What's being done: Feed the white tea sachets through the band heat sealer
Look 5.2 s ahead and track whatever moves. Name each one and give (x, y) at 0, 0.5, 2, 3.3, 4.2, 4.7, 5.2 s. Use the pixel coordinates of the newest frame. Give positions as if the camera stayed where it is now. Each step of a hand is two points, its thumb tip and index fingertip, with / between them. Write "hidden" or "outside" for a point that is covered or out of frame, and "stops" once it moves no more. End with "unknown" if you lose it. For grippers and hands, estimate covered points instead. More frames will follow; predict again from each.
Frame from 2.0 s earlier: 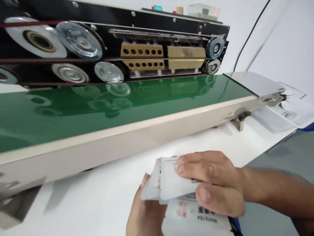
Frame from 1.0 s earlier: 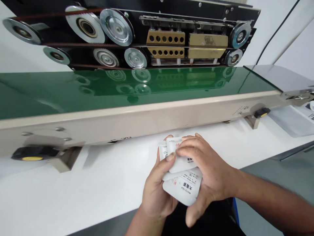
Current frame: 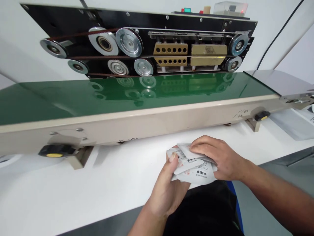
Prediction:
bunch of white tea sachets: (191, 164) (190, 158) (186, 144) (176, 141) hidden hidden (185, 145)
white tea sachet: hidden hidden (188, 158) (186, 152) (274, 96) (247, 71) (234, 69)
left hand: (178, 149)/(190, 150) (165, 143)/(188, 144) (182, 149)/(182, 134) (181, 151)/(182, 138) unknown
right hand: (197, 164)/(189, 152) (200, 164)/(193, 149) (195, 163)/(192, 137) (183, 166)/(197, 134) (285, 84)/(296, 74) (255, 61)/(257, 57) (236, 62)/(243, 58)

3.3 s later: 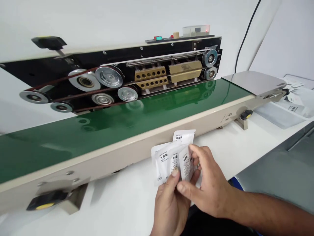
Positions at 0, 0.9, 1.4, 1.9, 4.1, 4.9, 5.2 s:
bunch of white tea sachets: (171, 157) hidden hidden (180, 160) hidden (164, 167) (164, 167)
white tea sachet: (185, 164) (251, 94) (225, 75) (213, 74) (146, 89) stops
white tea sachet: (184, 138) hidden hidden (186, 143) (212, 71) (65, 95) (65, 95)
white tea sachet: hidden hidden hidden (195, 170) hidden (186, 165) (190, 167)
right hand: (182, 181)/(189, 146) (255, 86)/(262, 74) (228, 67)/(228, 64) (212, 70)/(217, 66) (220, 64)/(225, 60) (192, 166)/(198, 162) (186, 178)/(191, 164)

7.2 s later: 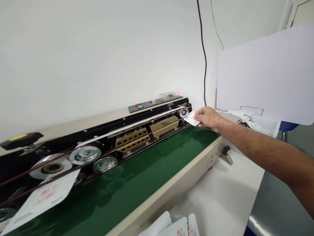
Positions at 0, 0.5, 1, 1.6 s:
white tea sachet: (193, 118) (183, 128) stops
right hand: (194, 118)/(194, 118) (192, 133)/(196, 119) outside/(196, 216) outside/(188, 225)

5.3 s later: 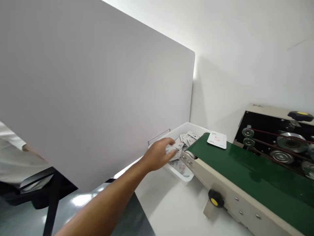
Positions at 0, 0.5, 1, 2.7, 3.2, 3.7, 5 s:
left hand: (177, 148)/(176, 144) outside unknown

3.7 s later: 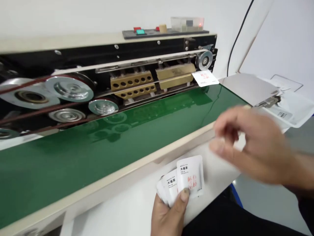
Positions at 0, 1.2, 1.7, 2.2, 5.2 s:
bunch of white tea sachets: (179, 182) hidden hidden (175, 187) hidden
white tea sachet: (190, 176) (232, 68) (213, 74) (196, 77) (196, 77)
white tea sachet: hidden hidden hidden (177, 186) (199, 78)
right hand: (210, 130)/(217, 130) (236, 63)/(245, 55) (215, 70)/(222, 60) (194, 160)/(200, 153) (191, 175)/(195, 166)

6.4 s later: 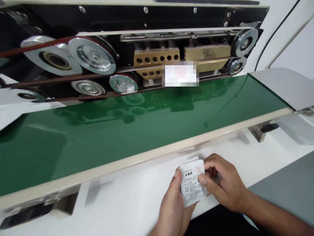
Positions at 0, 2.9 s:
white tea sachet: (193, 182) (280, 46)
left hand: (180, 166)/(197, 164) (186, 172)/(208, 179)
right hand: (201, 177)/(203, 176) (267, 147)/(280, 128)

